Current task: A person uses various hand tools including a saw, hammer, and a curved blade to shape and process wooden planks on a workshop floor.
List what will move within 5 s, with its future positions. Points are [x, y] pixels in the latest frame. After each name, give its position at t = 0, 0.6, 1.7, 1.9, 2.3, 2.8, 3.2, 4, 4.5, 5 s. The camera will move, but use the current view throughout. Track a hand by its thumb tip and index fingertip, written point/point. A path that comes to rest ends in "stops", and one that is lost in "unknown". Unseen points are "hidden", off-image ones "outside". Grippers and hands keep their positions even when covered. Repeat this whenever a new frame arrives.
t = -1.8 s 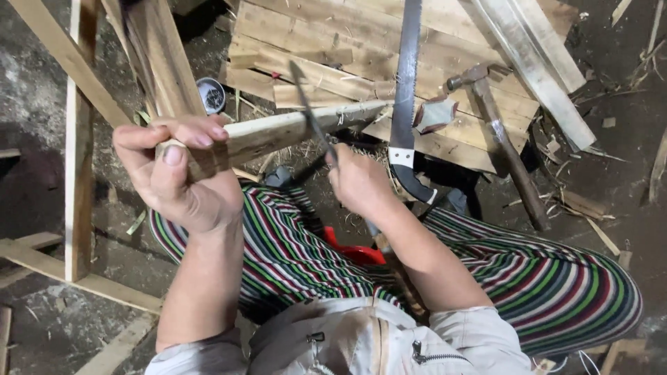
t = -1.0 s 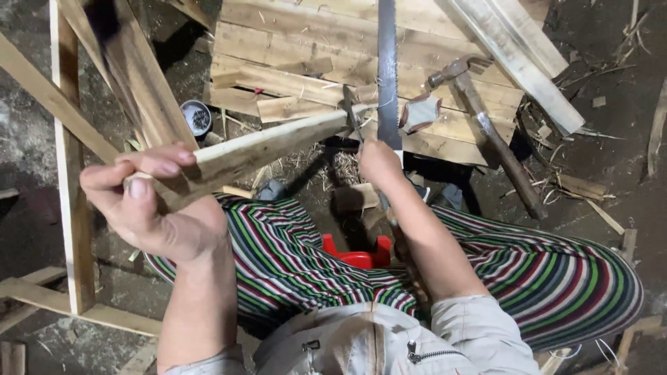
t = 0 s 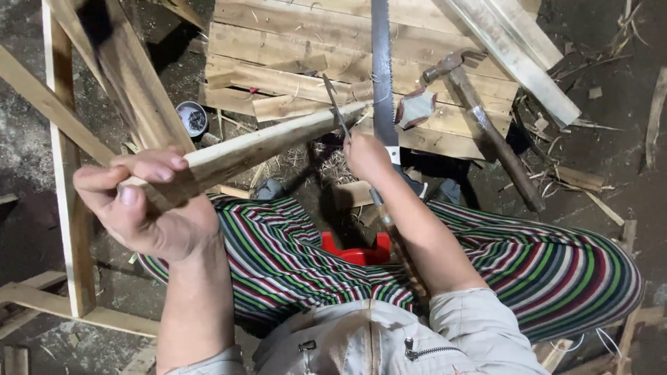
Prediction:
long pale wooden plank: [255, 147] [252, 145] [252, 148] [250, 151] [254, 149] [259, 151] [256, 148] [256, 167] [228, 169] [225, 171]
curved blade with wooden handle: [367, 177] [373, 176] [378, 175] [378, 174] [382, 174] [408, 173] [379, 177] [409, 172] [292, 233] [328, 211]
left hand: [127, 180]/[113, 175] [125, 184]/[108, 176] [124, 194]/[106, 183] [128, 194]/[107, 184] [146, 190]/[124, 184] [163, 201]/[144, 190] [142, 190]/[121, 180] [157, 224]/[164, 205] [127, 200]/[140, 184] [128, 194]/[135, 192]
right hand: [348, 140]/[354, 144] [355, 137]/[359, 139] [352, 131]/[350, 106] [351, 131]/[348, 111] [349, 130]/[354, 106] [382, 116]/[388, 99] [349, 129]/[366, 111] [383, 122]/[392, 93] [290, 242]/[280, 224] [310, 203]/[298, 195]

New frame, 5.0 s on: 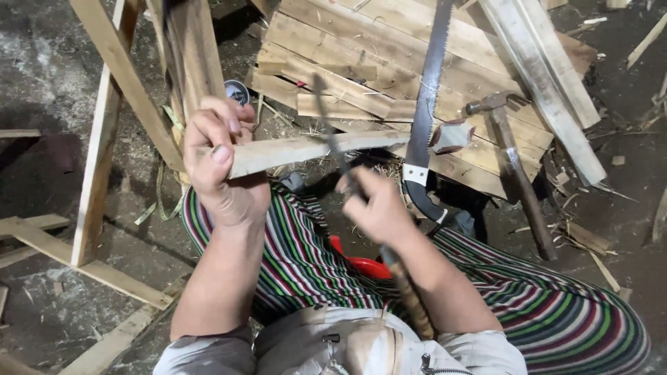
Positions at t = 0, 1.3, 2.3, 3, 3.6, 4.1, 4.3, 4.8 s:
long pale wooden plank: [311, 148] [306, 136] [308, 133] [311, 124] [298, 148] [294, 150] [291, 134] [300, 136]
curved blade with wooden handle: [367, 211] [374, 208] [390, 202] [408, 209] [308, 234] [388, 201] [338, 216] [361, 210]
left hand: [226, 149]/[223, 149] [201, 127]/[204, 133] [192, 127]/[201, 136] [155, 135]/[192, 108] [195, 151]/[207, 131] [203, 140]/[209, 135] [198, 131]/[200, 126] [206, 118]/[182, 122]
right hand: [351, 200]/[342, 190] [358, 189]/[351, 183] [371, 175]/[368, 174] [390, 164]/[389, 168] [306, 246]/[299, 233] [369, 177]/[363, 173] [332, 223]/[324, 210] [343, 202]/[340, 195]

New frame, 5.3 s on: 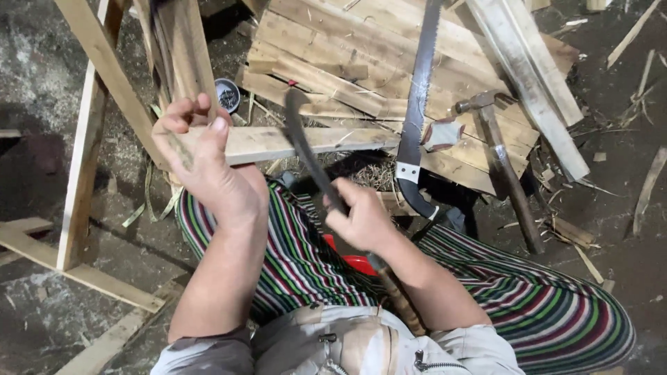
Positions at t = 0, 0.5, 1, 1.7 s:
curved blade with wooden handle: [346, 217] [350, 214] [362, 215] [373, 215]
left hand: [221, 126]/[184, 129] [231, 129]/[191, 128] [223, 122]/[185, 122] [206, 119]/[173, 119]
right hand: [335, 210]/[332, 203] [339, 207]/[337, 202] [345, 200]/[342, 195] [354, 187]/[353, 183]

